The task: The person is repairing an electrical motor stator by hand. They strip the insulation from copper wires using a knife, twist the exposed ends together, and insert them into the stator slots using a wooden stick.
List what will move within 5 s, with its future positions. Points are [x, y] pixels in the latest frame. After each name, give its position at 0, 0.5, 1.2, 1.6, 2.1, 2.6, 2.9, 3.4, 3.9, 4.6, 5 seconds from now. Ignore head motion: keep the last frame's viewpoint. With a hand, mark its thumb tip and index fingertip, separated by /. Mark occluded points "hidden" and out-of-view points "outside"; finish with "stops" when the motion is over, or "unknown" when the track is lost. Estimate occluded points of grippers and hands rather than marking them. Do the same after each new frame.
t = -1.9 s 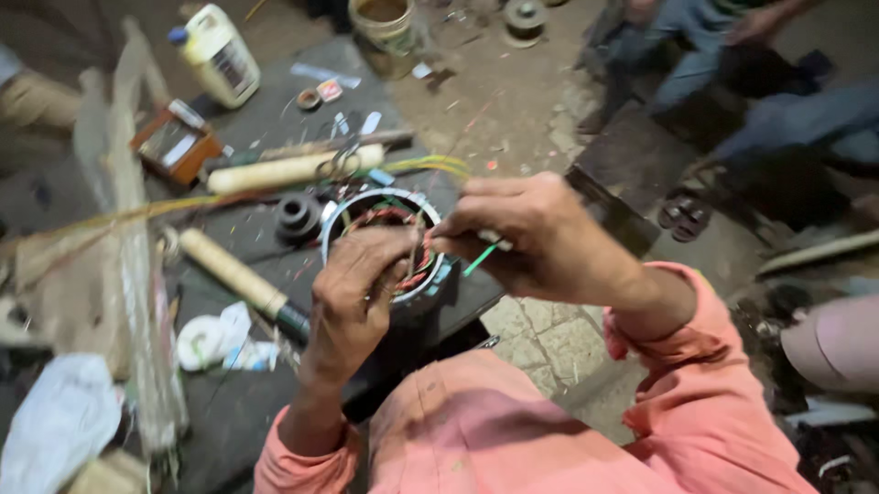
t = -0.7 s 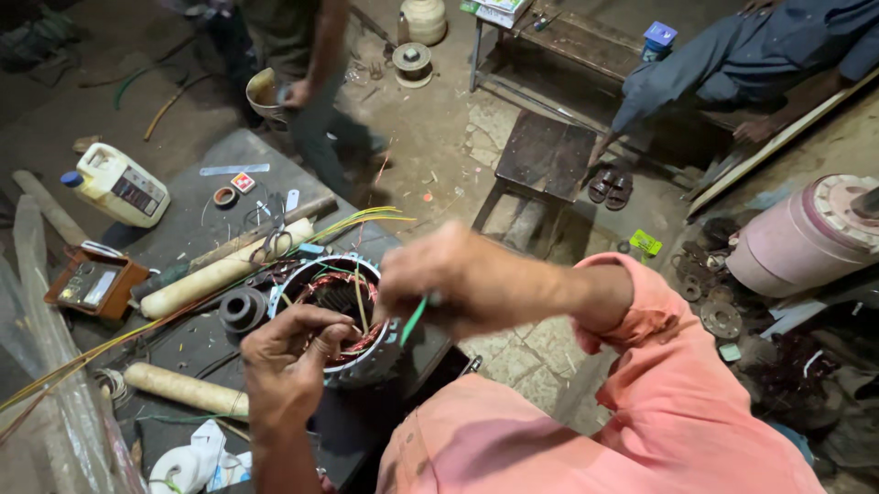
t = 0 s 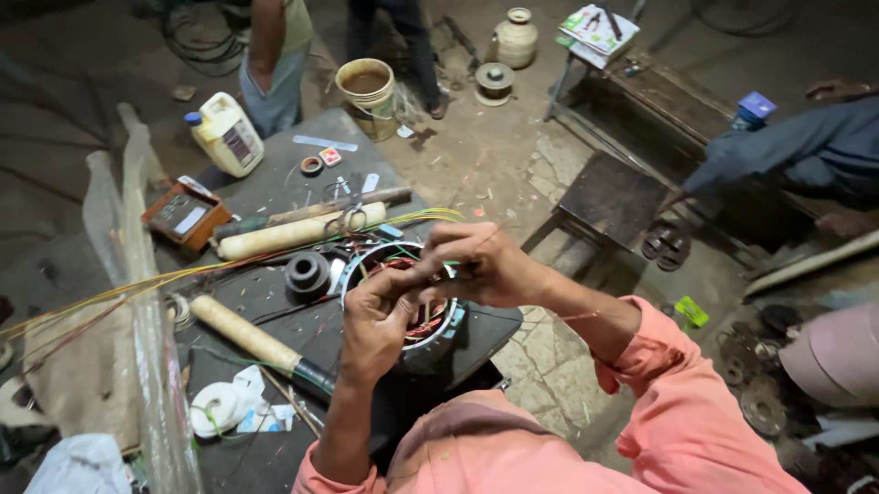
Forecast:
green insulating sleeve: [450, 265] [457, 266] [465, 268] [519, 226] [599, 161] [591, 152] [587, 153] [591, 154] [599, 161] [605, 174] [601, 166]
thin copper lead wire: [429, 281] [427, 296] [427, 286] [426, 273] [460, 209] [478, 199] [480, 197] [478, 198] [480, 198] [488, 191] [489, 194]
left hand: [421, 291]/[426, 280] [419, 299]/[423, 297] [426, 295]/[433, 295] [418, 279]/[424, 281] [442, 228]/[451, 226] [469, 215]/[473, 210] [467, 214]/[473, 211] [468, 215]/[472, 212] [469, 215]/[473, 212] [474, 212]/[481, 189] [474, 215]/[480, 193]
right hand: [430, 303]/[417, 280] [464, 279]/[482, 271] [436, 292]/[431, 281] [663, 136]/[639, 136] [569, 171]/[544, 169] [549, 168]/[549, 146] [544, 168]/[541, 147] [544, 169]/[544, 148] [544, 176]/[545, 152] [523, 181]/[539, 156] [527, 182]/[536, 161]

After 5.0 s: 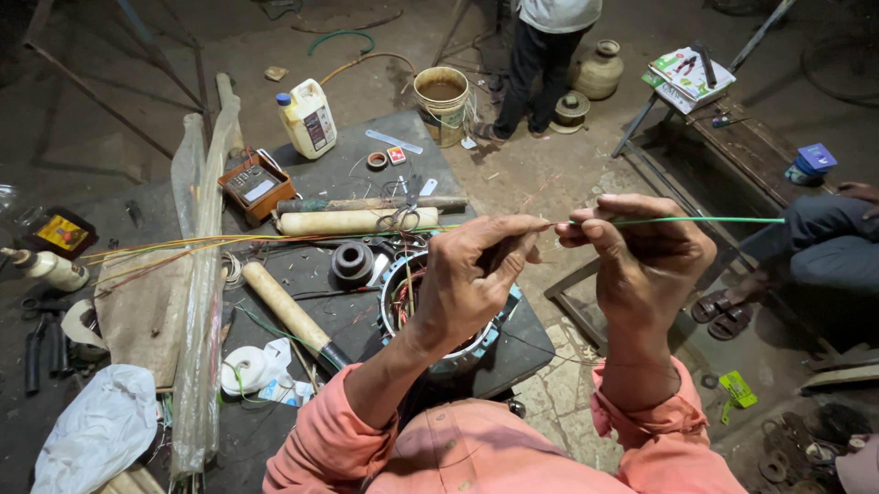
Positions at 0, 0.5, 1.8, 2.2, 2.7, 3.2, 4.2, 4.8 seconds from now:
green insulating sleeve: [679, 218] [673, 235] [664, 215] [659, 228] [655, 218] [641, 226] [564, 223] [537, 206]
thin copper lead wire: [552, 224] [549, 223] [551, 224] [551, 225] [549, 226] [543, 227] [494, 243] [472, 253]
left hand: [532, 241]/[542, 220] [531, 237]/[539, 220] [531, 237]/[540, 221] [534, 241]/[541, 225] [531, 237]/[537, 224] [533, 237]/[532, 229] [491, 254]/[496, 249] [467, 263]/[469, 264]
right hand: [593, 219]/[608, 199] [586, 224]/[584, 212] [578, 228]/[575, 216] [576, 229]/[576, 223] [579, 226]/[577, 221] [569, 228]/[567, 218] [507, 239]/[513, 239] [491, 230]/[501, 230]

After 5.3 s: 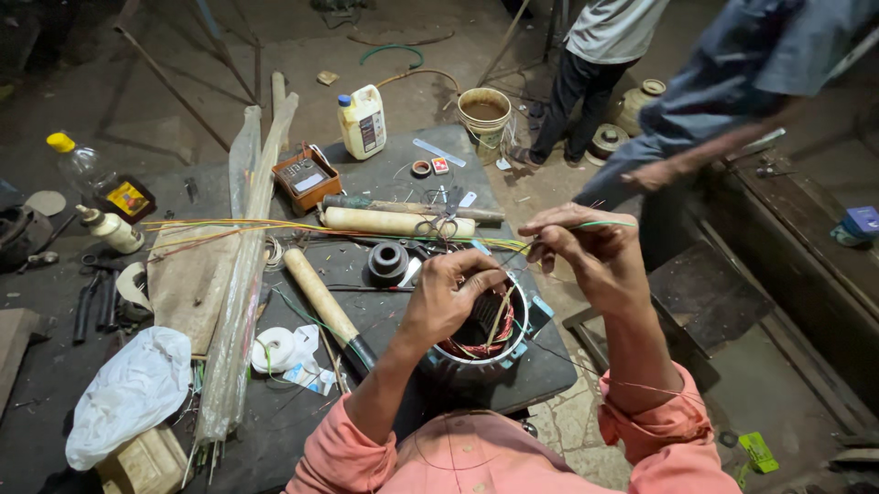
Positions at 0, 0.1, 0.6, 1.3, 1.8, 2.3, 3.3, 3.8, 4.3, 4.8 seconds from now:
green insulating sleeve: [569, 229] [561, 230] [559, 222] [557, 224] [547, 230] [544, 233] hidden hidden hidden hidden
thin copper lead wire: [504, 263] [503, 263] [507, 267] [506, 267] [499, 265] [495, 265] [524, 253] [547, 243] [538, 234] [517, 233]
left hand: [500, 274]/[501, 275] [498, 274]/[499, 275] [503, 277]/[501, 280] [503, 275]/[501, 278] [494, 274]/[495, 277] [488, 274]/[489, 277] [546, 246]/[553, 228] [520, 236]/[523, 225] [510, 232]/[515, 219] [494, 243]/[489, 230]
right hand: [548, 234]/[536, 233] [558, 227]/[537, 229] [544, 221]/[537, 230] [541, 228]/[548, 232] [550, 218]/[557, 228] [551, 221]/[543, 218] [502, 273]/[507, 259] [468, 284]/[463, 269] stops

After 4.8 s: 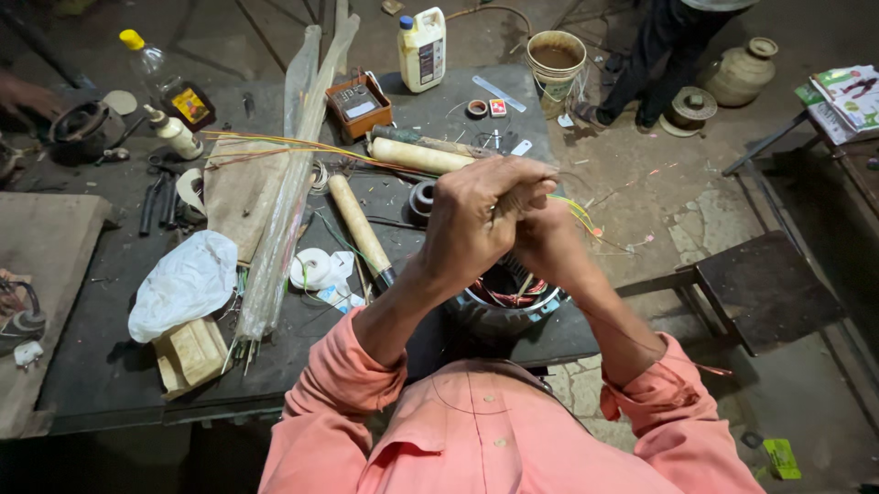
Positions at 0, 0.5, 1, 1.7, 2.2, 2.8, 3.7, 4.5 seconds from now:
thin copper lead wire: [571, 178] [573, 180] [585, 208] [596, 239] [525, 295] [624, 255] hidden hidden
left hand: [543, 186]/[541, 171] [547, 188]/[555, 162] [466, 253]/[468, 237] [461, 256]/[464, 240] [469, 258]/[478, 235] [468, 280]/[474, 261] [369, 318]/[354, 319] [318, 321]/[315, 322]
right hand: [503, 230]/[499, 220] [494, 237]/[490, 209] [481, 247]/[484, 237] [473, 253]/[473, 244] [530, 321]/[527, 307] [685, 253]/[680, 246] [602, 289]/[598, 289] [671, 348]/[677, 300]

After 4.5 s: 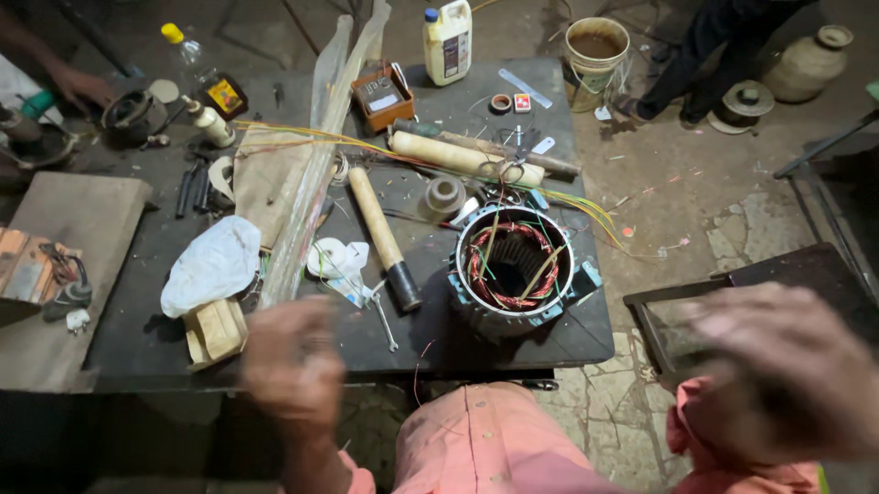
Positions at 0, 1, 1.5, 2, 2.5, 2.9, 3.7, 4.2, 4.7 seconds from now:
green insulating sleeve: [486, 265] [486, 265] [486, 265] [486, 265] [486, 265] [486, 265] [496, 288] stops
long tan insulating sleeve: hidden [574, 254] [575, 306] [573, 297] [573, 295] [532, 308] [539, 344] [541, 342] [532, 293]
left hand: [320, 311]/[317, 313] [485, 347]/[499, 328] [455, 287]/[472, 257] [480, 267]/[488, 240] [480, 268]/[488, 244] [494, 264]/[489, 249] [496, 267]/[488, 251] [496, 265]/[485, 250] [501, 302]/[503, 277]
right hand: [656, 366]/[666, 318] [621, 307]/[592, 246] [521, 287]/[525, 263] [515, 273]/[524, 271] [517, 275]/[526, 275] [510, 287]/[516, 286] [522, 301]/[509, 312] [526, 308]/[516, 321] [529, 308]/[530, 290]

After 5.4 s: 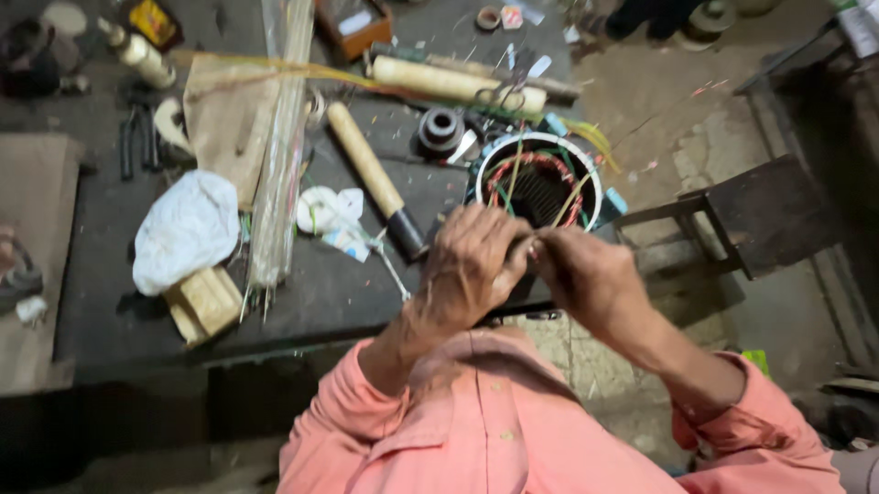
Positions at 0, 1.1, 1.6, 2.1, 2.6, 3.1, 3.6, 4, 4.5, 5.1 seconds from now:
long tan insulating sleeve: [533, 244] [562, 164] [533, 182] [511, 188] [510, 187] [519, 179] [524, 158] [595, 106] [596, 140] [565, 155]
metal scissors: [511, 88] [511, 88] [511, 88] [511, 88] [498, 64] [532, 66] [868, 87] [620, 241] [583, 215] [583, 218]
left hand: [524, 244]/[519, 234] [492, 198]/[482, 194] [489, 219]/[480, 220] [474, 234]/[468, 235] [475, 231]/[467, 234] [480, 230]/[472, 234] [476, 219]/[468, 219] [531, 172]/[517, 169] [541, 192]/[531, 184] [515, 197]/[508, 195]
right hand: [539, 256]/[544, 237] [709, 242]/[701, 244] [642, 153]/[632, 161] [575, 129]/[567, 126] [468, 104]/[473, 81] [522, 63]/[515, 64] [820, 121]/[819, 102] [621, 295]/[586, 251] [574, 271]/[553, 219] [567, 274]/[548, 219]

